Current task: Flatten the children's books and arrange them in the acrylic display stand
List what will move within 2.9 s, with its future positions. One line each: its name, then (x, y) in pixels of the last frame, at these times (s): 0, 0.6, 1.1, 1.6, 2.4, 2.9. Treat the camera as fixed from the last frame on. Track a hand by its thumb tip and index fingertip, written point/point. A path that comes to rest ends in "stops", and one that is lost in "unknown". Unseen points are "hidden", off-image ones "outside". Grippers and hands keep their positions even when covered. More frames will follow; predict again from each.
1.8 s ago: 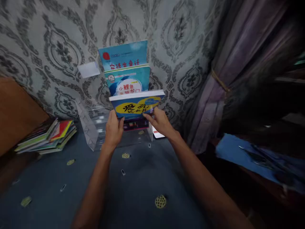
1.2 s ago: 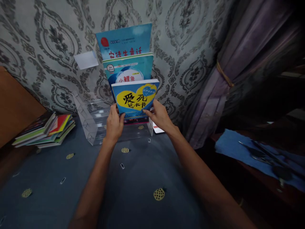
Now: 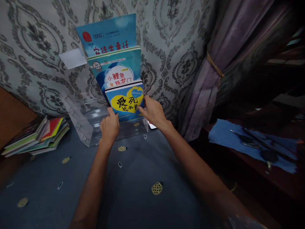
left hand: (117, 114)/(112, 112) (116, 115)/(112, 109) (115, 114)/(113, 109) (115, 114)/(114, 110) (102, 114)/(105, 108) (107, 116)/(112, 108)
right hand: (138, 106)/(140, 103) (140, 104)/(139, 100) (141, 104)/(139, 103) (140, 104)/(139, 100) (140, 104)/(142, 98) (141, 104)/(142, 96)

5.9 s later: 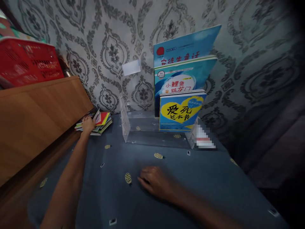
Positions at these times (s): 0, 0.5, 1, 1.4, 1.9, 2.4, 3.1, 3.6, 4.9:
Earth book with black back cover: (89, 117) (90, 116) (92, 117) (96, 122) (105, 138) (111, 155) (110, 158) (109, 170) (138, 189)
thin blue booklet with circle design: hidden hidden hidden hidden hidden (107, 140) (110, 141) (110, 150) (110, 150)
left hand: (95, 120)/(92, 117) (99, 119)/(92, 118) (97, 121)/(94, 118) (102, 128)/(100, 119) (107, 143)/(110, 135) (113, 148)/(112, 145) (110, 144)/(109, 140) (110, 152)/(109, 146) (125, 166)/(129, 156)
right hand: (139, 178)/(142, 184) (140, 177)/(143, 183) (139, 176)/(144, 183) (139, 176)/(143, 183) (138, 176)/(144, 184) (137, 177)/(144, 184) (137, 177)/(143, 184) (138, 178)/(143, 184) (142, 173)/(138, 169)

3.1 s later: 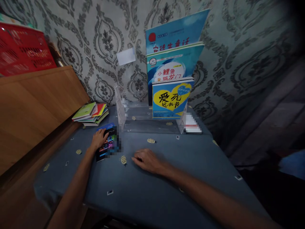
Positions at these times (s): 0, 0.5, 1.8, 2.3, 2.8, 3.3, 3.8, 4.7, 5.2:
Earth book with black back cover: (107, 144) (107, 154) (132, 166) (149, 165) (152, 164) (152, 161) (153, 160) (157, 142) (151, 158)
thin blue booklet with circle design: (107, 130) (107, 137) stops
left hand: (107, 133)/(106, 130) (107, 140)/(107, 135) (121, 150)/(124, 142) (134, 146)/(136, 138) (135, 144)/(132, 138) (141, 149)/(141, 140) (140, 148)/(141, 138) (144, 151)/(145, 140) (143, 153)/(145, 146)
right hand: (132, 159)/(137, 164) (133, 159)/(137, 164) (137, 155)/(133, 152) (154, 153)/(149, 150) (157, 152)/(151, 147) (157, 148)/(160, 134) (157, 149)/(154, 143) (164, 144)/(160, 136) (168, 155)/(159, 150)

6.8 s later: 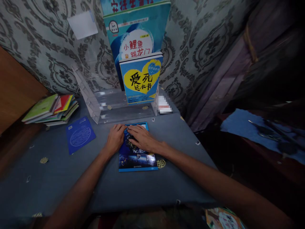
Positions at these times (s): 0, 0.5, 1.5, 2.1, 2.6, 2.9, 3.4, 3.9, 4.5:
Earth book with black back cover: (137, 147) (137, 147) (125, 146) (127, 147) (126, 146) (126, 146) (130, 138) stops
left hand: (122, 131)/(128, 128) (122, 132)/(128, 127) (119, 131)/(127, 124) (131, 133)/(139, 129) (134, 159)/(139, 142) (126, 174)/(133, 151) (142, 158)/(141, 142) (139, 137)/(141, 131) (136, 130)/(141, 125)
right hand: (129, 139)/(125, 132) (137, 134)/(133, 129) (145, 128)/(141, 126) (147, 128)/(141, 125) (147, 128)/(141, 127) (147, 128)/(141, 126) (146, 127)/(141, 125) (146, 128)/(140, 125) (146, 130)/(139, 127)

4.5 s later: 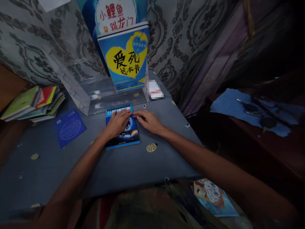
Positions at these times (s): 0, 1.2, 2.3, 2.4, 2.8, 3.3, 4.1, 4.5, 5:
Earth book with black back cover: (122, 127) (122, 127) (120, 128) (120, 128) (120, 126) (123, 127) (121, 121) (128, 121) (123, 132)
left hand: (128, 118)/(133, 113) (134, 146)/(138, 137) (107, 159)/(115, 146) (108, 159)/(115, 146) (107, 160)/(115, 147) (112, 135)/(113, 127) (110, 117)/(109, 109) (109, 132)/(124, 127) (104, 141)/(117, 136)
right hand: (137, 117)/(131, 115) (139, 128)/(131, 126) (139, 150)/(134, 149) (136, 152)/(132, 151) (121, 162)/(110, 157) (129, 122)/(125, 116) (132, 113)/(131, 107) (137, 112)/(131, 109) (136, 124)/(127, 126)

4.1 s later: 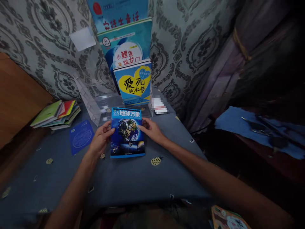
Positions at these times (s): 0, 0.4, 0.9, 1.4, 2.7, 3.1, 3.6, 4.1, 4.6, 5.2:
Earth book with black back cover: (127, 132) (134, 133) (128, 143) (129, 143) (130, 144) (130, 144) (128, 143) stops
left hand: (118, 128)/(118, 121) (117, 141)/(130, 138) (110, 151)/(123, 146) (111, 139)/(114, 135) (120, 134)/(123, 127) (120, 134)/(122, 127) (127, 130)/(133, 125) (131, 133)/(136, 129) (130, 138)/(138, 135) (134, 146)/(144, 144)
right hand: (137, 126)/(137, 120) (141, 125)/(136, 122) (141, 136)/(132, 137) (141, 136)/(132, 137) (124, 135)/(120, 130) (126, 132)/(123, 124) (137, 134)/(131, 129) (138, 137)/(132, 132) (144, 144)/(138, 139) (147, 149)/(142, 147)

